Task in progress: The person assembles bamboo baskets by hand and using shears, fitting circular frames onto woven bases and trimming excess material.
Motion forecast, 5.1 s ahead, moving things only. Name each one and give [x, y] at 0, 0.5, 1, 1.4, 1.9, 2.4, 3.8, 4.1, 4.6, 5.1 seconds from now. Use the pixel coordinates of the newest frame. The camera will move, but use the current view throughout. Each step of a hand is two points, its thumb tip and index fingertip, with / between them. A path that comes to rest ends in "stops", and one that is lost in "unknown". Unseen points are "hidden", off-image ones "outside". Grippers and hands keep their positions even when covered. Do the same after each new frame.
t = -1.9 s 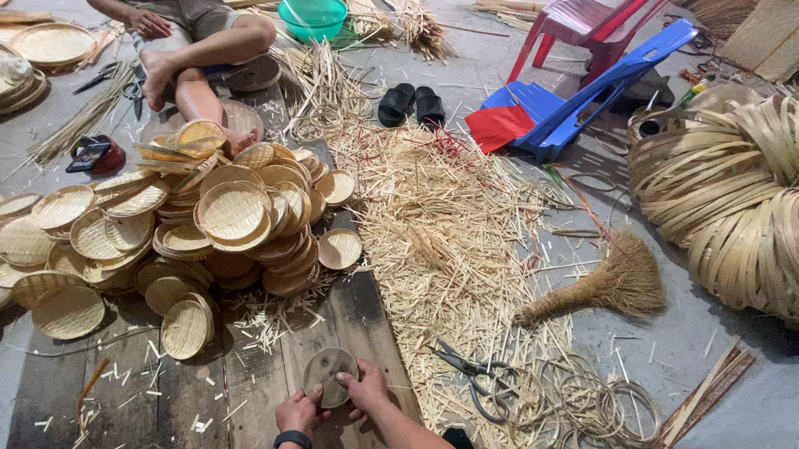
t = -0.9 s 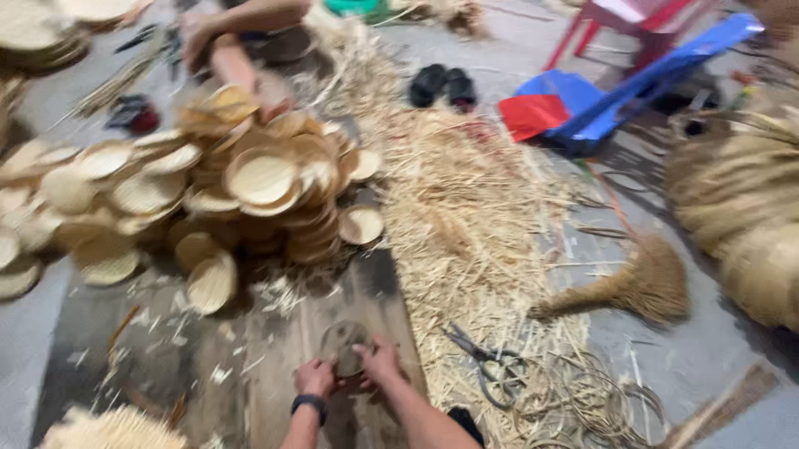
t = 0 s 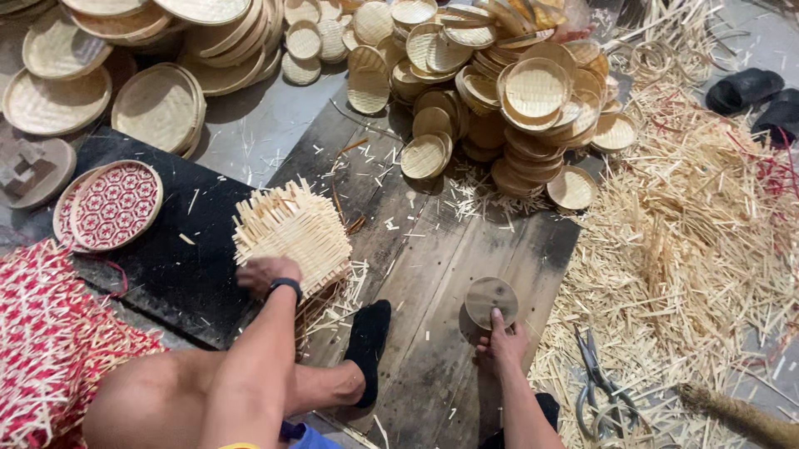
woven bamboo base: [295, 237] [294, 236] [329, 207] [482, 271] [481, 291] [481, 287] [507, 289] stops
thin bamboo ring: hidden hidden hidden hidden hidden hidden [621, 406] [618, 355] [578, 303] [570, 290]
left hand: [280, 256]/[250, 259] [262, 264]/[258, 269] [293, 198]/[282, 192] [453, 247]/[450, 243] [454, 282]/[447, 278] [458, 285]/[449, 279] [521, 293]/[502, 263] [593, 353]/[595, 345] [555, 291]/[560, 293] [552, 273]/[551, 277]
right hand: [496, 311]/[501, 317] [508, 312]/[508, 317] [536, 310]/[535, 313] [518, 289]/[509, 290] [503, 307]/[504, 305] [498, 305]/[505, 302] [592, 386]/[598, 400] [633, 308]/[621, 316] [645, 371]/[654, 396] [570, 307]/[585, 286]

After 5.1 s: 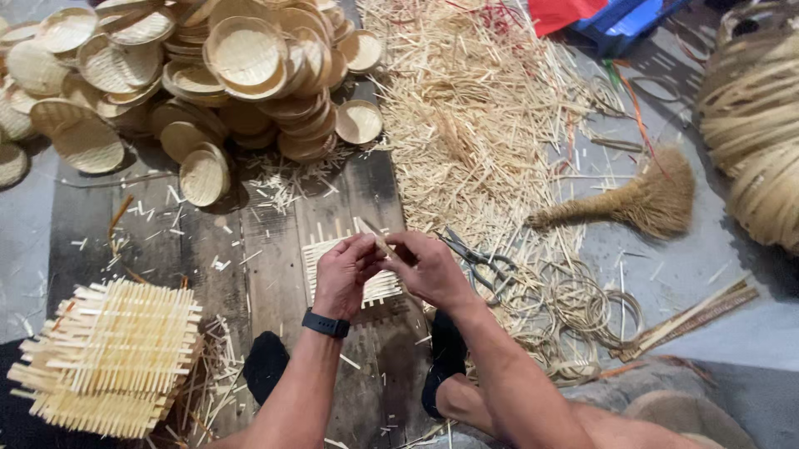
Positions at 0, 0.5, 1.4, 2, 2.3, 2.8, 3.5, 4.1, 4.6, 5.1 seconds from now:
thin bamboo ring: [385, 244] [391, 301] [351, 250] [362, 283] [360, 282] [363, 281] [346, 274] stops
left hand: [365, 236]/[370, 237] [360, 242]/[371, 260] [301, 227]/[317, 240] [341, 244]/[335, 252] [333, 241]/[335, 256] [338, 245]/[334, 263] [316, 276]/[313, 275] [316, 277]/[312, 271] [319, 283]/[313, 276] [321, 271]/[315, 272]
right hand: [386, 267]/[387, 238] [376, 259]/[380, 249] [401, 229]/[383, 239] [380, 239]/[396, 263] [380, 240]/[394, 264] [376, 239]/[391, 255] [371, 263]/[376, 256] stops

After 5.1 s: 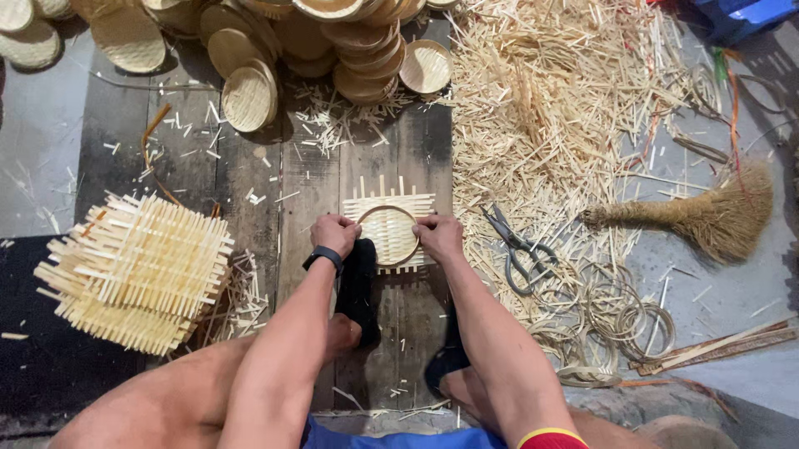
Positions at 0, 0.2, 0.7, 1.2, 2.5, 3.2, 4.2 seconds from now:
woven bamboo base: [388, 231] [388, 231] [388, 228] [396, 225] [379, 239] [420, 194] [444, 195]
thin bamboo ring: [387, 236] [386, 235] [388, 238] [393, 234] [379, 246] [408, 198] [426, 209]
left hand: [358, 227]/[352, 227] [357, 229]/[350, 228] [364, 224]/[359, 218] [389, 203]/[390, 201] [355, 230]/[351, 232] [398, 215]/[394, 200] [424, 226]/[428, 199]
right hand: [415, 228]/[420, 223] [415, 230]/[420, 224] [410, 226]/[413, 238] [384, 261]/[383, 269] [366, 209]/[379, 215] [575, 218]/[573, 212] [526, 282]/[532, 262]

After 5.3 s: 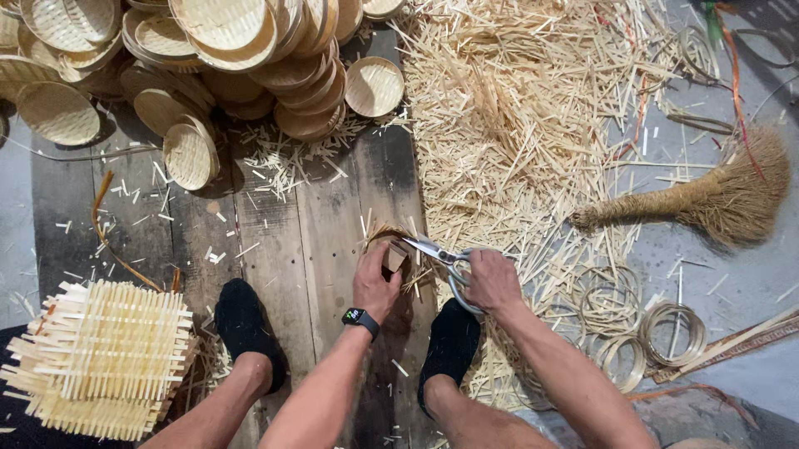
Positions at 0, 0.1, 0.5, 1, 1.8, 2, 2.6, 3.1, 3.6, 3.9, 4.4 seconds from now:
left hand: [394, 271]/[385, 242] [390, 273]/[387, 243] [393, 272]/[392, 238] [395, 266]/[375, 237] [380, 275]/[398, 247] [401, 279]/[398, 251] [399, 277]/[390, 246] [399, 271]/[371, 214] [402, 271]/[371, 228] [404, 270]/[396, 248] [397, 272]/[382, 246]
right hand: [462, 274]/[476, 263] [468, 273]/[479, 267] [475, 260]/[477, 253] [468, 258]/[474, 251] [458, 258]/[468, 249] [461, 267]/[476, 252] [454, 267]/[468, 249] [458, 271]/[475, 256] [459, 275]/[480, 253] [448, 270]/[468, 255] [451, 262]/[466, 250]

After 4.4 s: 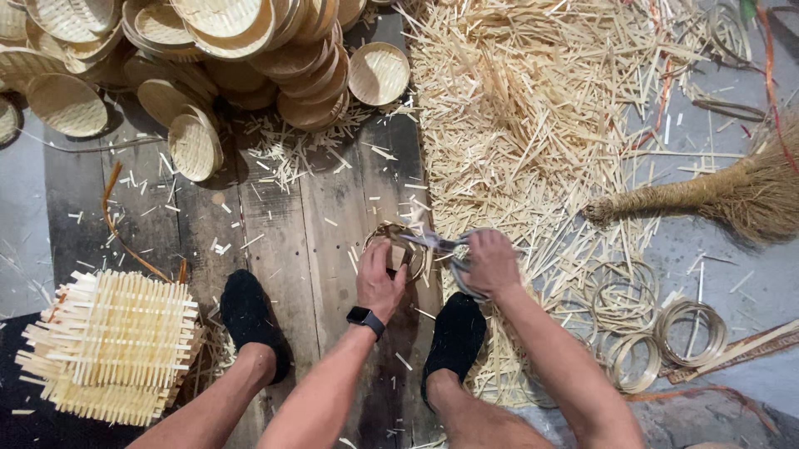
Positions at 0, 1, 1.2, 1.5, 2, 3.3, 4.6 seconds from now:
large metal shears: [447, 247] [437, 250] [450, 249] [441, 251] [438, 252] [447, 254] [490, 225]
left hand: [403, 266]/[386, 240] [399, 271]/[395, 244] [399, 273]/[378, 241] [397, 271]/[388, 242] [391, 275]/[393, 246] [400, 288]/[411, 275] [406, 283]/[388, 247]
right hand: [459, 257]/[475, 244] [456, 257]/[469, 243] [467, 258]/[482, 249] [453, 258]/[471, 246] [454, 262]/[468, 245] [456, 268]/[476, 248] [486, 252]/[512, 241]

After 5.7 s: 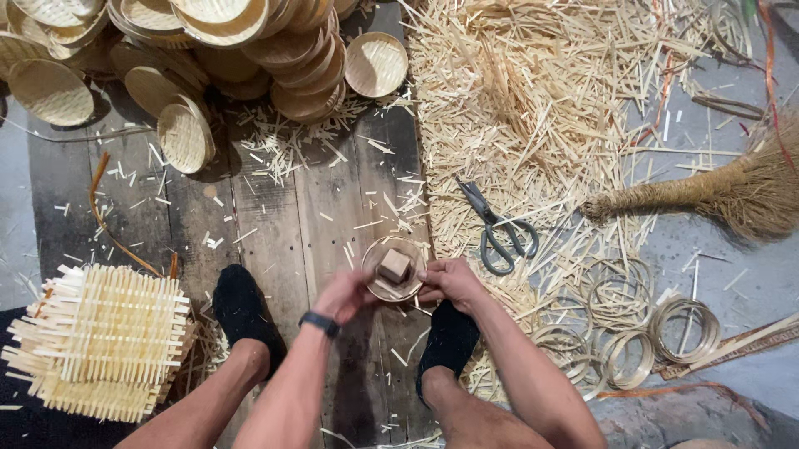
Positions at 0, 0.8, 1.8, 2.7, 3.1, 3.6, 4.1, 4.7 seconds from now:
round wooden mold with block handle: [395, 267] [407, 276] [428, 295] [383, 267] [384, 258] [377, 259] hidden hidden
woven bamboo base: [395, 272] [397, 260] [301, 90] outside outside outside hidden hidden
thin bamboo ring: [395, 271] [397, 262] [301, 90] outside outside outside hidden hidden
woven bamboo base: [115, 324] [115, 324] [115, 324] [115, 324] [107, 308] [115, 232] [377, 256] [374, 257]
left hand: [371, 271]/[379, 266] [387, 265]/[379, 257] [244, 116]/[276, 133] [210, 285]/[154, 261] [174, 321]/[168, 319] [148, 306]/[153, 296] [347, 284]/[333, 268] [348, 268]/[335, 253]
right hand: [420, 273]/[417, 275] [396, 283]/[421, 274] [440, 288]/[438, 296] [401, 268]/[402, 279] [407, 267]/[407, 278] [420, 250]/[413, 251] [412, 267]/[416, 265] [482, 256]/[486, 247]

